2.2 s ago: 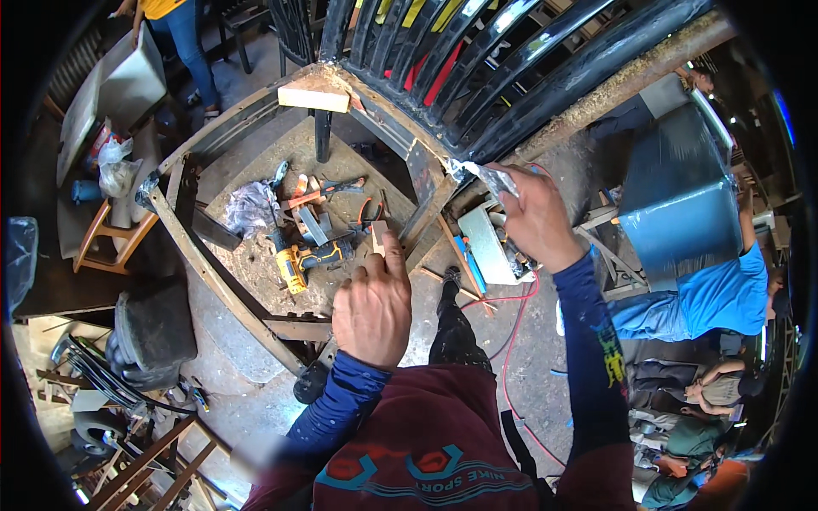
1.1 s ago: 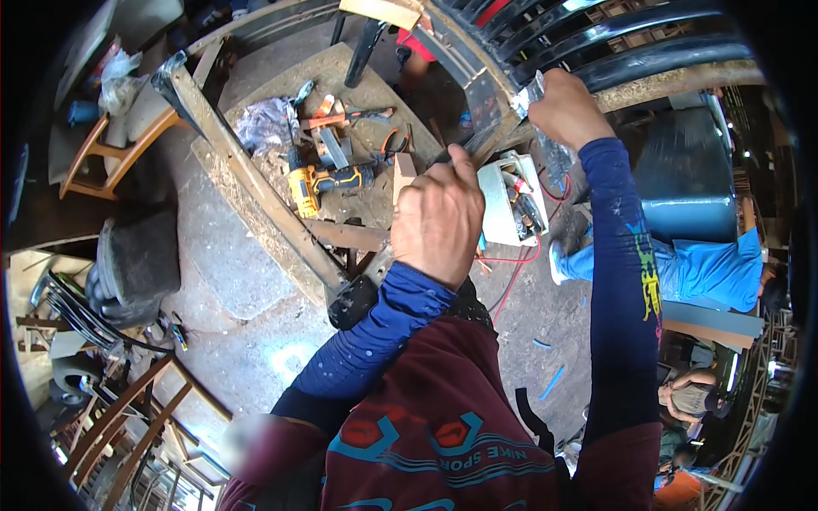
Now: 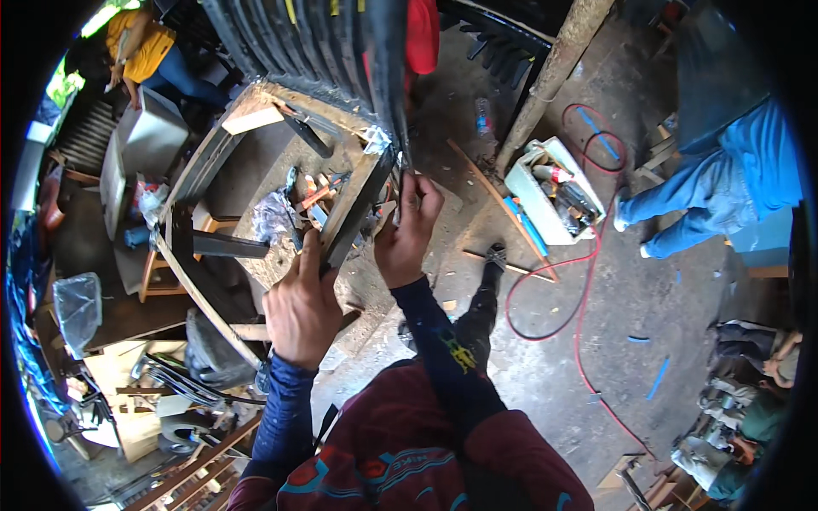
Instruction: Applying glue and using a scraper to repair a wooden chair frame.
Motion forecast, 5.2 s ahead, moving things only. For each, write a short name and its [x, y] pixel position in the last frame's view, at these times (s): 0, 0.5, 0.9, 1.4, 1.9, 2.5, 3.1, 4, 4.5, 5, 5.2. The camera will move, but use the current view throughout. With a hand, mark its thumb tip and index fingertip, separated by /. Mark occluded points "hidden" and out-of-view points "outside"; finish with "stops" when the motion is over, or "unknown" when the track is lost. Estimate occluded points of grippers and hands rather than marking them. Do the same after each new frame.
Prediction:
flat rectangular metal scraper: [399, 194] [409, 195] [395, 190] [399, 200] [409, 221] [423, 209] [417, 201] [405, 138] [405, 193] [401, 201] [398, 219]
right hand: [392, 206]/[410, 170] [392, 207]/[401, 156] [395, 208]/[399, 167] [397, 216]/[404, 178] [415, 197]/[412, 185] [423, 188]/[421, 173] [421, 209]/[420, 192] [405, 139]/[412, 136] [413, 201]/[419, 166] [408, 204]/[404, 172] [410, 200]/[408, 186]

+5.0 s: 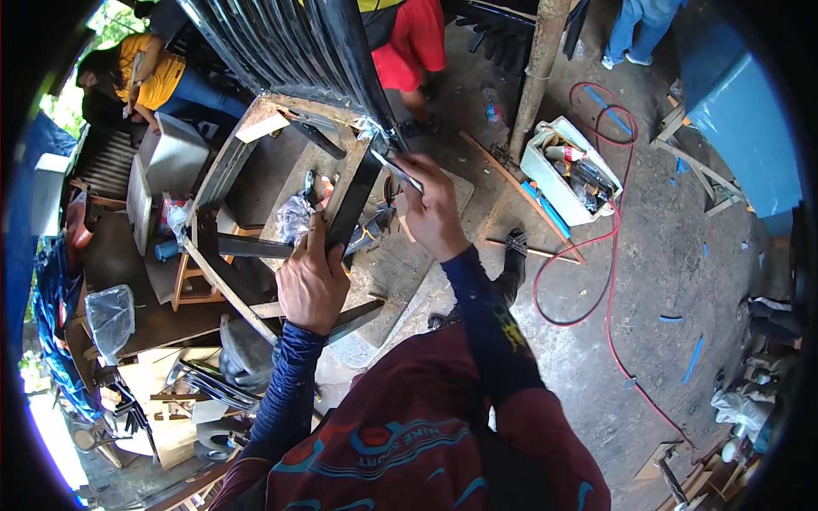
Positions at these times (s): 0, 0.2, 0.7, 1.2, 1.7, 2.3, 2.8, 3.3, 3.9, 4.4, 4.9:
flat rectangular metal scraper: [397, 181] [401, 201] [421, 184] [392, 175] [404, 187] [411, 169] [394, 168] [389, 145] [383, 116] [420, 129] [415, 129]
left hand: [336, 246]/[318, 210] [337, 245]/[320, 211] [339, 248]/[320, 213] [335, 247]/[318, 212] [339, 247]/[320, 213] [338, 250]/[320, 212] [336, 248]/[318, 213] [343, 247]/[327, 216] [349, 240]/[336, 214] stops
right hand: [405, 184]/[396, 154] [410, 182]/[407, 169] [420, 157]/[415, 151] [396, 187]/[390, 159] [413, 159]/[410, 149] [411, 173]/[409, 152] [396, 166]/[394, 150] [379, 147]/[382, 127] [385, 112]/[384, 102] [398, 115]/[395, 98] [387, 108]/[384, 92]

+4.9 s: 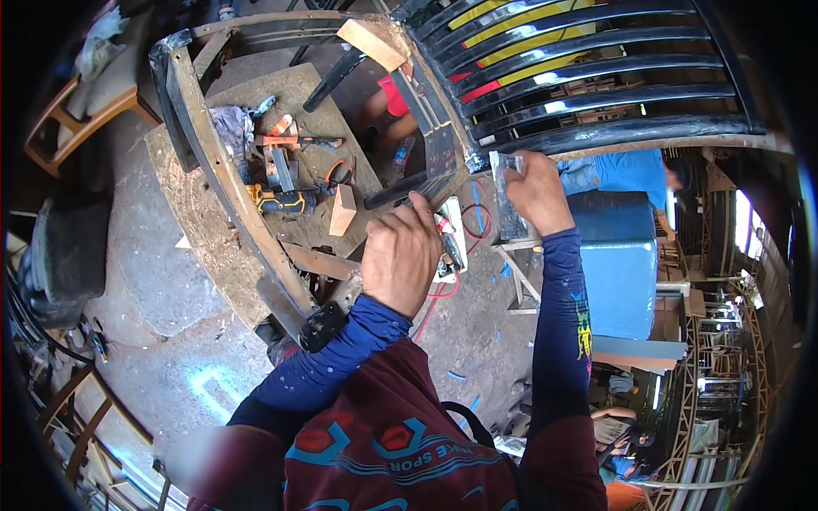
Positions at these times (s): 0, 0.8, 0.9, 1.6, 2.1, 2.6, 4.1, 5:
flat rectangular metal scraper: [509, 198] [519, 189] [512, 187] [504, 208] [499, 222] [406, 216] [439, 331] [527, 256]
left hand: [409, 229]/[409, 196] [411, 225]/[409, 195] [411, 224]/[409, 196] [417, 220]/[409, 202] [411, 224]/[406, 204] [386, 226]/[400, 185] [314, 301]/[316, 297] [409, 247]/[405, 246]
right hand: [507, 172]/[508, 158] [511, 157]/[510, 148] [504, 154]/[506, 147] [464, 154]/[463, 141] [504, 208]/[502, 201] [431, 204]/[429, 196] [444, 327]/[447, 326] [526, 257]/[526, 255]

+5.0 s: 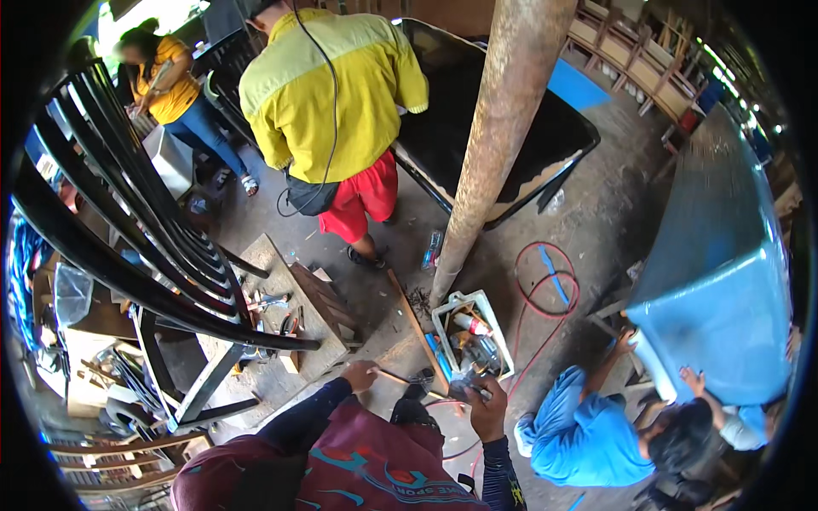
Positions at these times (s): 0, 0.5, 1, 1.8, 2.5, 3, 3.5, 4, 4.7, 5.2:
flat rectangular metal scraper: [469, 387] [471, 358] [439, 255] hidden hidden [426, 221] [426, 252] [391, 292] [301, 408] [276, 443]
wide putty knife with handle: hidden hidden hidden hidden [399, 64] [397, 100] [357, 110] [351, 315] [274, 421] [254, 423]
left hand: [368, 377]/[370, 374] [381, 263]/[387, 262] [408, 169]/[410, 166] [409, 138]/[405, 138] [409, 87]/[409, 72] [394, 107]/[386, 105] [364, 119]/[361, 111] [350, 304]/[343, 288] [275, 417]/[277, 396] [255, 425]/[253, 404]
right hand: [463, 390]/[468, 387] [472, 358]/[475, 354] [423, 256]/[421, 244] [421, 236]/[420, 222] [423, 230]/[423, 218] [426, 225]/[424, 216] [435, 248]/[437, 241] [433, 306]/[398, 290] [319, 426]/[288, 420] [271, 438]/[276, 426]

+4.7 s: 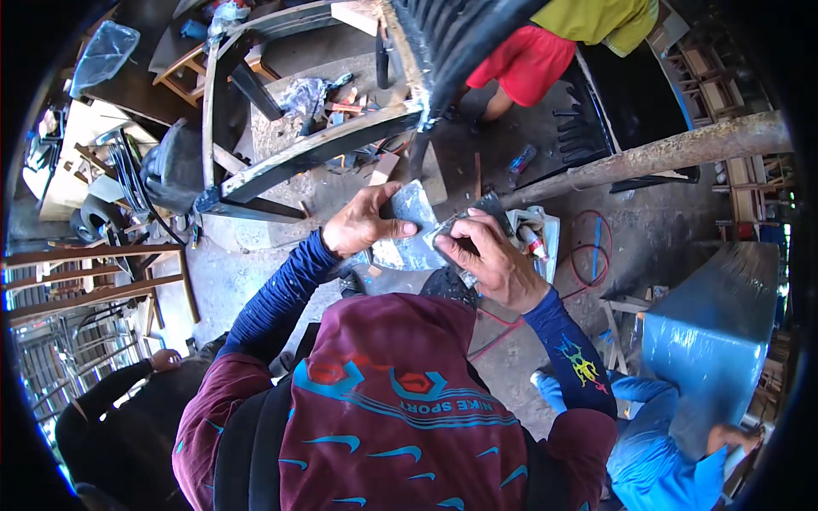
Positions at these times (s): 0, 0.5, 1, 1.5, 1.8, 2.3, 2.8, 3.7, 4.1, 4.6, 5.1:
flat rectangular metal scraper: [468, 230] [434, 264] [491, 290] [508, 294] [518, 297] [535, 301] [492, 316] [460, 168] [429, 176] [408, 150] [399, 158]
wide putty knife with handle: [404, 235] [374, 228] [439, 252] [446, 253] [443, 232] [440, 243] [412, 281] [368, 139] [301, 95] [300, 151] [308, 155]
left hand: [420, 229]/[423, 204] [381, 230]/[388, 200] [440, 247]/[457, 225] [452, 254]/[466, 231] [450, 238]/[465, 206] [439, 252]/[480, 211] [426, 280]/[447, 257] [396, 124]/[394, 84] [314, 66]/[312, 54] [308, 137]/[322, 120] [314, 138]/[329, 123]
right hand: [472, 262]/[445, 239] [448, 253]/[439, 239] [498, 297]/[491, 279] [496, 313]/[506, 277] [489, 320]/[496, 283] [539, 296]/[570, 263] [475, 302]/[492, 247] [451, 199]/[431, 181] [441, 167]/[436, 157] [393, 160]/[421, 140] [399, 164]/[415, 141]

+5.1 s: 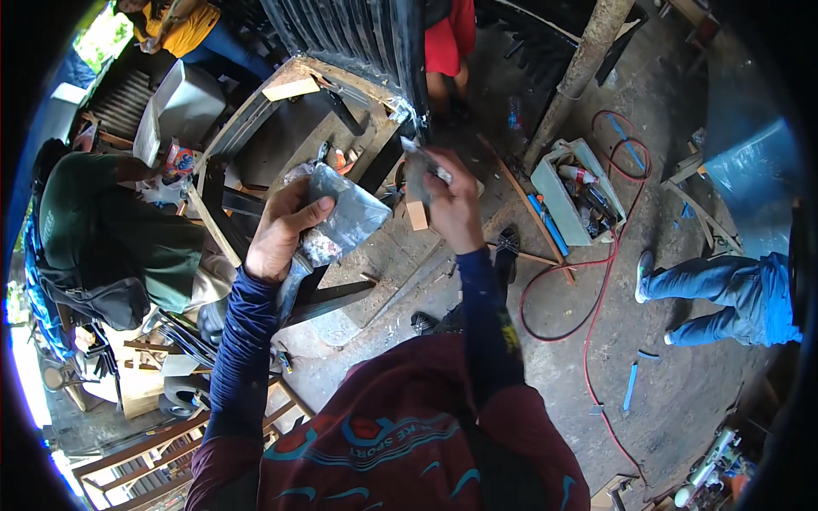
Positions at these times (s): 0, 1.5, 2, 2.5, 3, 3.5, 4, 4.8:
flat rectangular metal scraper: [419, 172] [423, 164] [421, 167] [422, 182] [442, 169] [405, 175] [471, 238] [421, 177]
wide putty knife with handle: [337, 220] [329, 219] [337, 220] [344, 216] [345, 215] [348, 211] [367, 208] [348, 237]
left hand: [332, 200]/[336, 182] [327, 198]/[330, 184] [332, 198]/[333, 181] [338, 199]/[338, 184] [338, 199]/[337, 185] [338, 206]/[340, 182] [361, 208]/[345, 187] [343, 219]/[333, 188]
right hand: [423, 177]/[422, 148] [424, 177]/[423, 140] [422, 169]/[418, 140] [436, 162]/[436, 150] [444, 147]/[444, 129] [412, 161]/[417, 140] [478, 220]/[481, 198] [431, 160]/[426, 149]

